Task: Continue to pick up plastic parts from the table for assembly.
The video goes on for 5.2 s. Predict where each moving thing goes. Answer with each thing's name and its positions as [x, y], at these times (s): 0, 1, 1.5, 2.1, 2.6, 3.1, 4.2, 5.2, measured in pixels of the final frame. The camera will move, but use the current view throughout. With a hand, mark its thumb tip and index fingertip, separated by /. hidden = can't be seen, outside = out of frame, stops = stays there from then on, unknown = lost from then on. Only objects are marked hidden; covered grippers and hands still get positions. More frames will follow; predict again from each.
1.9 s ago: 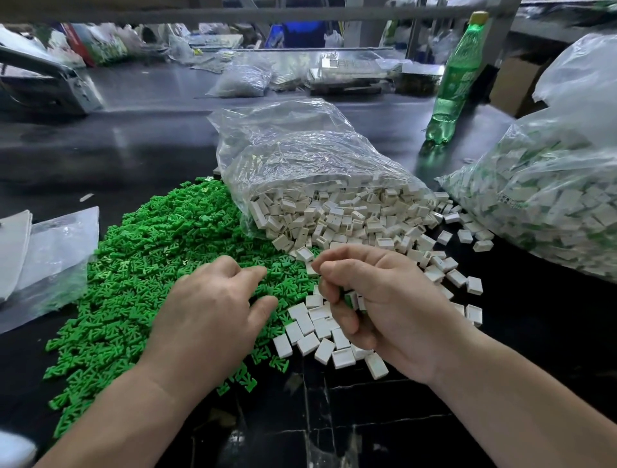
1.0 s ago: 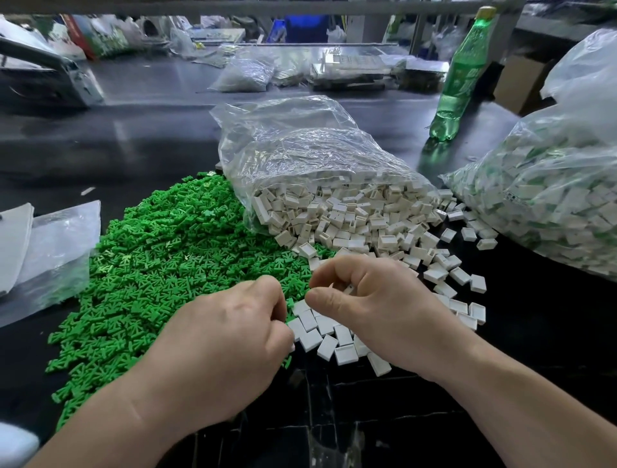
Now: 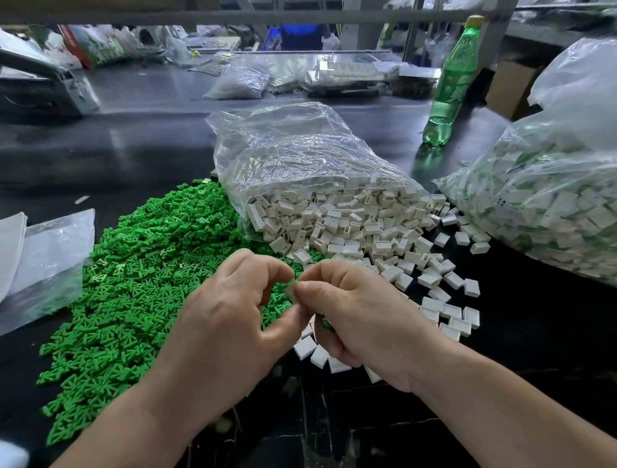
white plastic housing: [292, 291] [299, 281] [308, 269] [302, 276] [302, 287] [298, 295] [315, 278] hidden
white plastic housing: [305, 347] [305, 347] [305, 347] [305, 347] [305, 347] [305, 347] [305, 347] [299, 359]
green plastic clip: hidden hidden [277, 270] [287, 280] [295, 288] [291, 296] [302, 277] hidden
bunch of white-and-green assembled parts: [328, 323] [335, 310] [339, 303] [345, 310] [349, 318] [350, 326] [349, 315] [346, 311]
left hand: [306, 307]/[292, 283] [288, 273]/[292, 275] [268, 267]/[278, 265] [293, 280]/[292, 278] [296, 282]/[314, 270] [296, 295]/[315, 282] [284, 275]/[300, 260] [312, 339]/[287, 338]
right hand: [295, 283]/[295, 299] [292, 290]/[293, 287] [308, 264]/[306, 284] [305, 273]/[313, 298] [308, 286]/[310, 305] [301, 290]/[296, 306] [315, 274]/[324, 295] [309, 283]/[313, 295]

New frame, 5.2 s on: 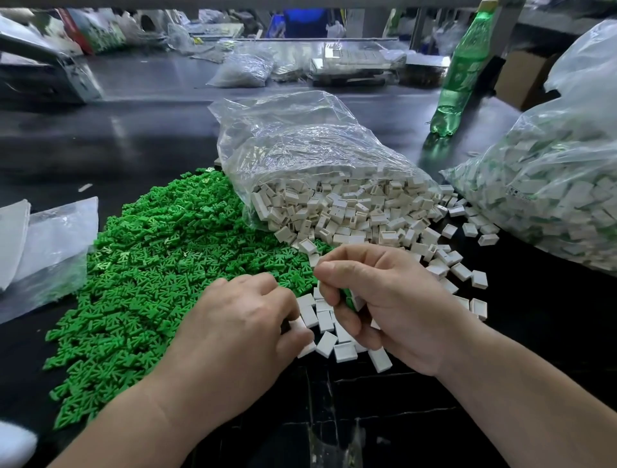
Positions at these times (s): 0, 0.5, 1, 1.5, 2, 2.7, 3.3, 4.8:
white plastic housing: [306, 347] [295, 299] [317, 277] [333, 258] [322, 266] [316, 262] [309, 269] [307, 259]
green plastic clip: hidden hidden hidden hidden hidden [284, 264] [295, 269] [300, 263]
bunch of white-and-green assembled parts: [354, 300] [355, 300] [355, 310] [366, 291] [359, 296] [353, 300] hidden hidden
left hand: [319, 328]/[293, 328] [312, 296]/[311, 287] [326, 283]/[311, 259] [274, 288]/[269, 285] [254, 252]/[267, 260] [277, 264]/[284, 248] [287, 265]/[293, 272] [297, 253]/[325, 247]
right hand: [316, 272]/[320, 284] [316, 272]/[318, 282] [312, 269]/[320, 290] [330, 259]/[328, 261] [319, 267]/[313, 265] [312, 265]/[317, 277] [310, 270]/[314, 288] [309, 256]/[312, 280]

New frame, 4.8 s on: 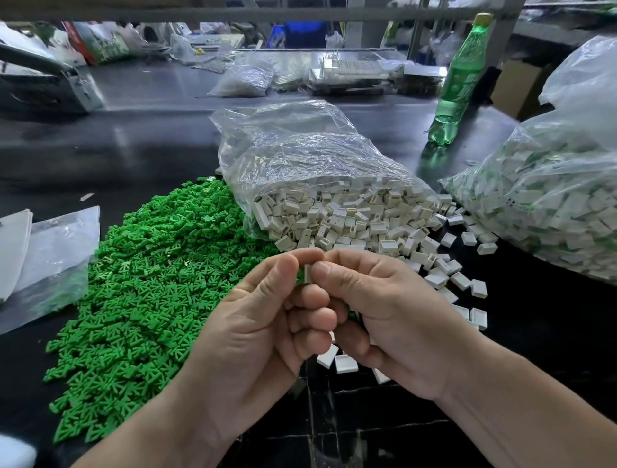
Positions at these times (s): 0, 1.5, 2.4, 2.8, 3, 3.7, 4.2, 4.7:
white plastic housing: [308, 273] [383, 261] hidden hidden hidden hidden hidden hidden
white plastic housing: [306, 335] [306, 335] [305, 285] [314, 284] [322, 275] [334, 269] [321, 280] [316, 287]
green plastic clip: [301, 275] [371, 260] hidden hidden hidden hidden hidden hidden
bunch of white-and-green assembled parts: hidden [376, 289] [364, 313] [348, 315] [353, 308] [365, 297] [359, 309] [352, 315]
left hand: [298, 265]/[325, 259] [284, 273]/[287, 268] [304, 275]/[302, 285] [306, 288]/[306, 293] [292, 280]/[290, 283] [286, 304]/[276, 300] [293, 291]/[289, 278] [295, 291]/[298, 285]
right hand: [310, 268]/[313, 291] [368, 246]/[361, 263] [320, 274]/[316, 274] [313, 274]/[308, 294] [321, 268]/[324, 287] [330, 262]/[331, 276] [319, 280]/[311, 282] [315, 282]/[312, 297]

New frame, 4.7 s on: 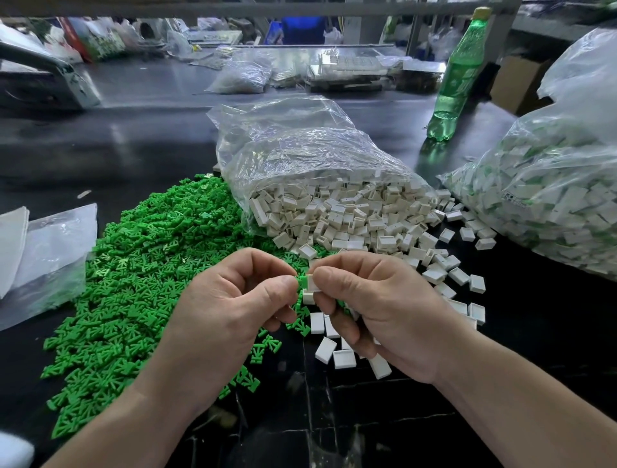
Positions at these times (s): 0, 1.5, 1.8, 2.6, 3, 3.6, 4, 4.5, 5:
white plastic housing: [313, 282] hidden [306, 270] hidden hidden hidden hidden hidden hidden
white plastic housing: [308, 297] hidden hidden hidden hidden [330, 269] [326, 270] [325, 276] [318, 271]
green plastic clip: hidden hidden hidden hidden hidden [291, 270] [295, 270] [301, 270] [307, 272]
bunch of white-and-green assembled parts: [350, 310] hidden [340, 308] [370, 292] [345, 312] [365, 304] [365, 301] [363, 300] [355, 305]
left hand: [292, 286]/[295, 280] [306, 279]/[320, 265] [293, 258]/[320, 254] [309, 298]/[301, 295] [322, 289]/[318, 280] [305, 283]/[296, 264] [301, 277]/[296, 258] [290, 274]/[299, 258] [295, 278]/[308, 267]
right hand: [312, 277]/[310, 292] [302, 271]/[293, 295] [307, 261]/[306, 293] [332, 263]/[332, 264] [306, 269]/[295, 286] [320, 281]/[315, 264] [326, 279]/[312, 261] [320, 268]/[328, 282] [318, 265]/[318, 286]

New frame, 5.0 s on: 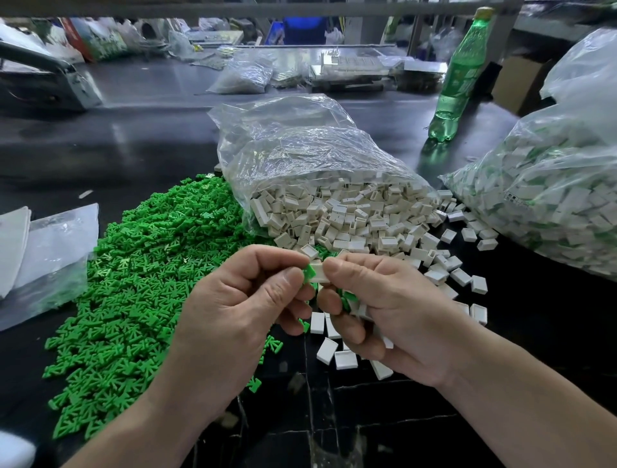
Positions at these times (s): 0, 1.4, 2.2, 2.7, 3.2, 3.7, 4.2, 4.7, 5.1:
white plastic housing: [320, 272] [310, 290] [311, 276] [312, 266] [347, 267] hidden hidden hidden hidden
white plastic housing: [317, 323] [317, 323] [317, 323] [317, 323] [317, 323] [313, 319] [328, 290] [348, 251] [366, 236]
green plastic clip: [308, 273] [301, 290] [302, 275] [302, 264] [335, 267] hidden hidden hidden hidden
bunch of white-and-green assembled parts: [357, 306] hidden hidden [353, 307] [368, 299] [386, 283] [356, 318] [384, 287] [398, 269]
left hand: [297, 279]/[310, 267] [304, 285]/[325, 275] [310, 284]/[318, 272] [303, 275]/[317, 255] [313, 292]/[307, 267] [321, 339]/[318, 320] [309, 282]/[318, 278] [313, 297]/[303, 291] [306, 325]/[304, 314]
right hand: [320, 265]/[320, 287] [315, 287]/[304, 302] [310, 279]/[304, 305] [313, 258]/[313, 288] [341, 262]/[342, 275] [354, 241]/[347, 248] [309, 284]/[299, 271] [352, 261]/[347, 258] [368, 237]/[371, 247]

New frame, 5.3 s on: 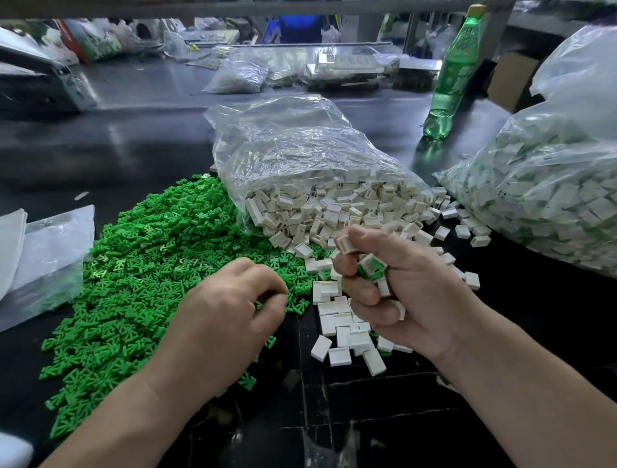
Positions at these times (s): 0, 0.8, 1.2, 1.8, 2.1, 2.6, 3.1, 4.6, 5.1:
white plastic housing: [346, 244] [304, 271] [305, 268] [296, 273] [300, 269] [305, 262] [318, 276] hidden hidden
white plastic housing: [321, 347] [321, 347] [321, 347] [321, 347] [321, 347] [321, 347] [321, 347] [315, 291] [326, 253]
green plastic clip: hidden [293, 270] [293, 270] [284, 273] [289, 268] [298, 258] [305, 276] hidden hidden
bunch of white-and-green assembled parts: [378, 275] [341, 305] [339, 303] [338, 310] [336, 315] [345, 305] [348, 304] [358, 310] [362, 292]
left hand: [284, 292]/[287, 296] [286, 270]/[290, 271] [285, 262]/[301, 267] [283, 259]/[316, 259] [298, 285]/[309, 267] [300, 268]/[312, 253] [300, 288]/[302, 269] [323, 307]/[327, 272] [298, 288]/[287, 270]
right hand: [340, 238]/[345, 252] [308, 266]/[315, 292] [312, 263]/[318, 294] [302, 270]/[295, 290] [299, 277]/[303, 303] [311, 256]/[313, 286] [318, 273]/[327, 293] [309, 284]/[317, 298] [325, 263]/[329, 260]

